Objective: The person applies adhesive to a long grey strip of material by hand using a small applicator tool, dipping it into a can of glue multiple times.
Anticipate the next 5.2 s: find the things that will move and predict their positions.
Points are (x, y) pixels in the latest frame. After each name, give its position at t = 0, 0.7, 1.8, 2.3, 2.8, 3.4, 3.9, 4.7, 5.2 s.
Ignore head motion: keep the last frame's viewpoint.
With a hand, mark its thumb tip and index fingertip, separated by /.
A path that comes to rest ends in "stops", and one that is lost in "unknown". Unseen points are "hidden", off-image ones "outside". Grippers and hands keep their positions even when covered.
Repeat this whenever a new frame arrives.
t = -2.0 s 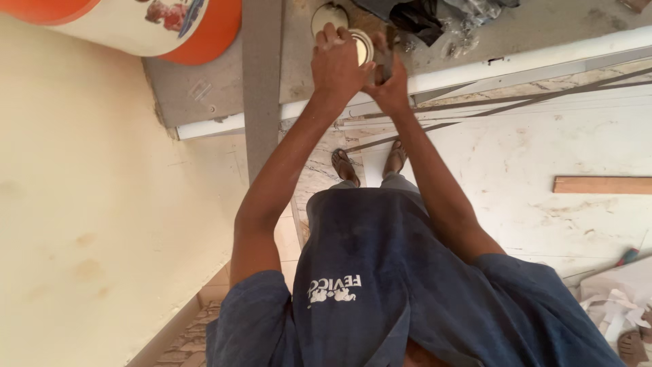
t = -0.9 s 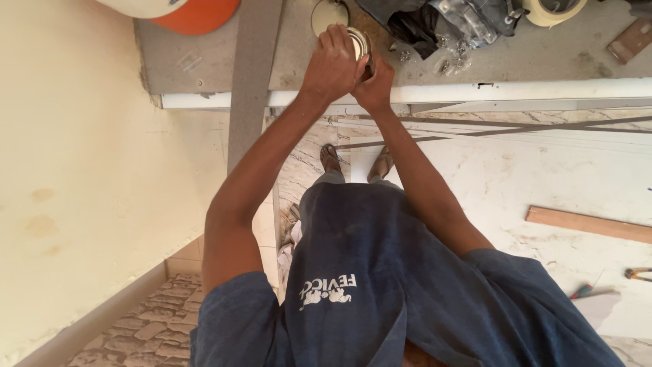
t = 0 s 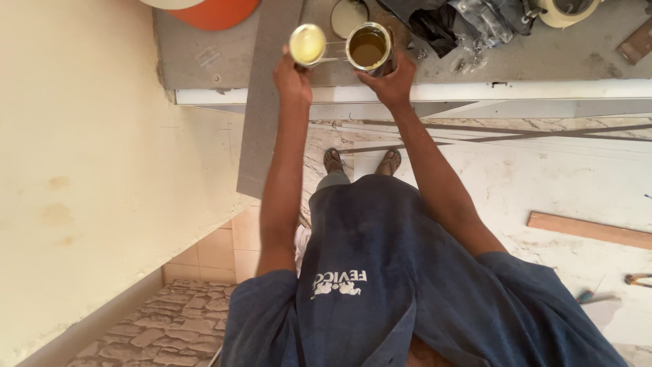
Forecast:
long grey laminate strip: (265, 87) (265, 87) (144, 100) (87, 107) (77, 111) (115, 107) (152, 108) (178, 103) (201, 111)
yellow inner can lid: (307, 44) (305, 60) stops
flat glue applicator stick: hidden (455, 73) (410, 66) (370, 53) (375, 59) (379, 65) (368, 64) (376, 63) (369, 36)
left hand: (285, 46)/(293, 42) (312, 65)/(317, 64) (227, 109)/(229, 103) (219, 143)/(230, 118) (216, 159)/(220, 137) (229, 157)/(235, 136) (239, 158)/(243, 136) (248, 157)/(250, 137) (255, 174)/(264, 139)
right hand: (352, 68)/(371, 43) (413, 86)/(442, 63) (431, 85)/(420, 92) (403, 58)/(396, 64) (361, 38)/(358, 34) (387, 80)/(388, 75) (376, 80)/(373, 69) (379, 78)/(367, 66) (377, 65)/(375, 40)

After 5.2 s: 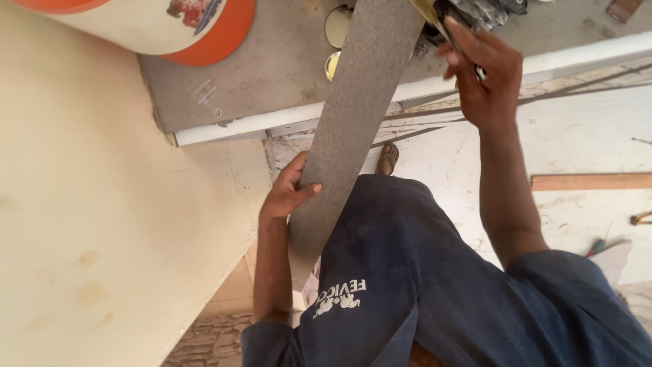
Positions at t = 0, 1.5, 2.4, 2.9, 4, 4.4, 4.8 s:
long grey laminate strip: (349, 122) (390, 129) (376, 119) (390, 117) (397, 124) (385, 118) (386, 122)
flat glue applicator stick: (440, 24) (440, 106) (414, 102) (494, 36) (482, 18) (489, 45) (496, 71)
left hand: (320, 189)/(321, 152) (349, 166)/(353, 146) (341, 156)/(343, 146) (342, 165)/(342, 154) (342, 179)/(345, 163) (338, 169)/(342, 159) (341, 165)/(345, 157)
right hand: (450, 52)/(447, 27) (457, 113)/(458, 125) (429, 110)/(440, 107) (501, 45)/(515, 52) (494, 45)/(519, 28) unknown

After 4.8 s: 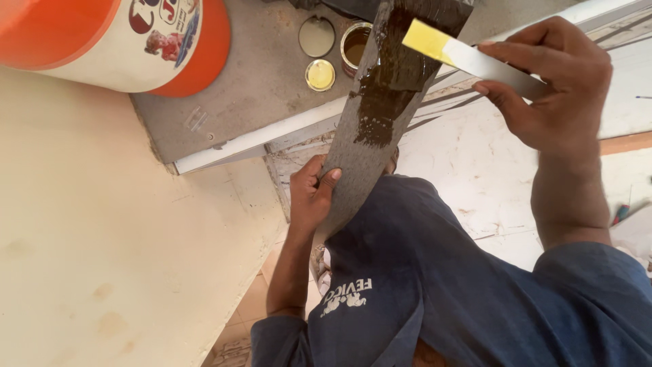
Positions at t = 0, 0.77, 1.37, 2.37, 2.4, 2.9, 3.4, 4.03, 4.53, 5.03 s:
long grey laminate strip: (377, 122) (368, 124) (370, 121) (372, 115) (372, 114) (380, 108) (382, 112) (386, 114) (398, 117) (397, 116)
flat glue applicator stick: (474, 61) (414, 116) (463, 55) (416, 70) (411, 80) outside (424, 17) (441, 3) outside (456, 0)
left hand: (339, 170)/(342, 161) (335, 163)/(337, 148) (334, 160)/(338, 143) (340, 157)/(339, 134) (340, 155)/(339, 133) (346, 153)/(346, 135) (346, 157)/(346, 136) (348, 157)/(349, 135) (352, 162)/(355, 141) (350, 161)/(355, 144)
right hand: (474, 79)/(491, 45) (440, 114)/(424, 110) (485, 78)/(477, 69) (434, 80)/(420, 77) (430, 86)/(417, 83) (462, 5)/outside (459, 23)/(441, 18) (466, 20)/(458, 12) outside outside

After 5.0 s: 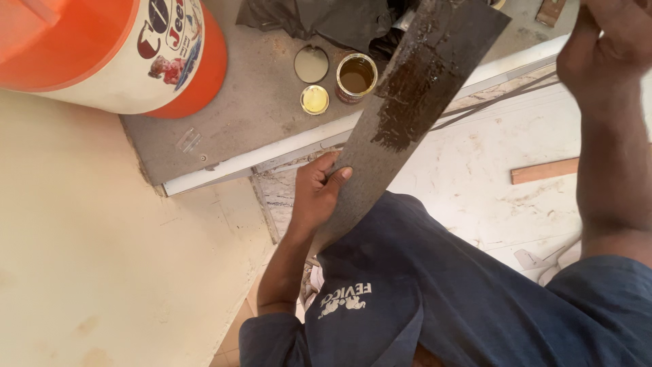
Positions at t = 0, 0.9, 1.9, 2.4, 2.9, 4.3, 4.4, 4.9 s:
long grey laminate strip: (395, 127) (398, 129) (387, 124) (378, 125) (371, 126) (379, 134) (381, 138) (372, 124)
flat glue applicator stick: (453, 20) (447, 47) (446, 67) (413, 120) (419, 134) (394, 146) (406, 144) (422, 143)
left hand: (349, 171)/(354, 153) (355, 168)/(357, 144) (353, 158)/(353, 141) (351, 152)/(351, 129) (347, 144)/(352, 129) (355, 148)/(359, 140) (355, 146)/(354, 152) (347, 139)/(350, 141)
right hand: outside (485, 56)/(459, 54) (475, 66)/(464, 68) (444, 133)/(422, 127) (429, 135)/(430, 132) (422, 158)/(403, 149) (431, 149)/(420, 142) (434, 148)/(436, 148)

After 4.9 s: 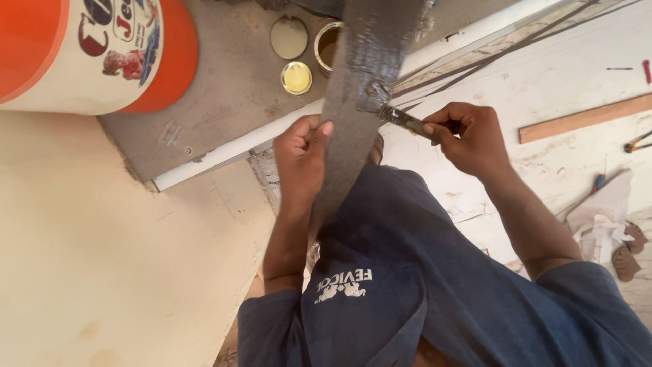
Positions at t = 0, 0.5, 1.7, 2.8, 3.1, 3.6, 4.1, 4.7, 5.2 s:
long grey laminate strip: (356, 107) (356, 114) (365, 113) (358, 143) (357, 145) (350, 148) (344, 142) (346, 123) (350, 128)
flat glue applicator stick: (412, 123) (431, 34) (363, 62) (353, 120) (362, 127) (378, 131) (411, 142) (401, 68) (430, 50)
left hand: (330, 124)/(334, 126) (332, 112)/(337, 112) (344, 120)/(352, 104) (346, 173)/(352, 136) (343, 177)/(349, 151) (345, 153)/(348, 131) (337, 153)/(339, 132) (333, 153)/(335, 126) (339, 138)/(341, 119)
right hand: (424, 128)/(426, 128) (456, 49)/(452, 39) (403, 70)/(378, 66) (376, 137)/(362, 117) (390, 140)/(371, 124) (387, 152)/(376, 133) (399, 145)/(398, 136) (398, 81)/(396, 81) (435, 62)/(441, 51)

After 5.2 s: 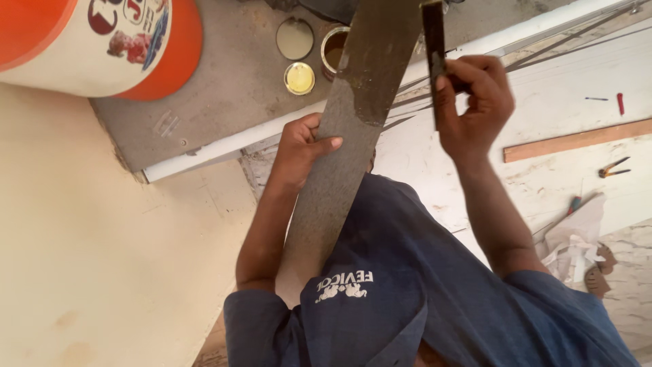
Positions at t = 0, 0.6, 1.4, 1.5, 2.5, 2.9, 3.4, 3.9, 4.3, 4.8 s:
long grey laminate strip: (350, 133) (363, 136) (373, 142) (376, 136) (375, 146) (358, 150) (341, 144) (338, 139) (333, 133) (331, 140)
flat glue applicator stick: (436, 63) (431, 61) (411, 48) (394, 57) (388, 67) (366, 104) (372, 109) (396, 123) (402, 100) (364, 95)
left hand: (339, 142)/(342, 123) (353, 146)/(357, 122) (366, 141)/(372, 121) (369, 139)/(375, 119) (375, 133)/(380, 114) (344, 179)/(347, 120) (335, 158)/(338, 131) (333, 148)/(334, 123) (332, 133)/(332, 105) (331, 123)/(332, 97)
right hand: (440, 75)/(447, 65) (434, 70)/(437, 60) (429, 64)/(425, 58) (416, 76)/(409, 77) (422, 84)/(407, 75) (391, 118)/(382, 104) (387, 118)/(382, 107) (404, 126)/(398, 112) (403, 139)/(414, 98) (402, 115)/(377, 100)

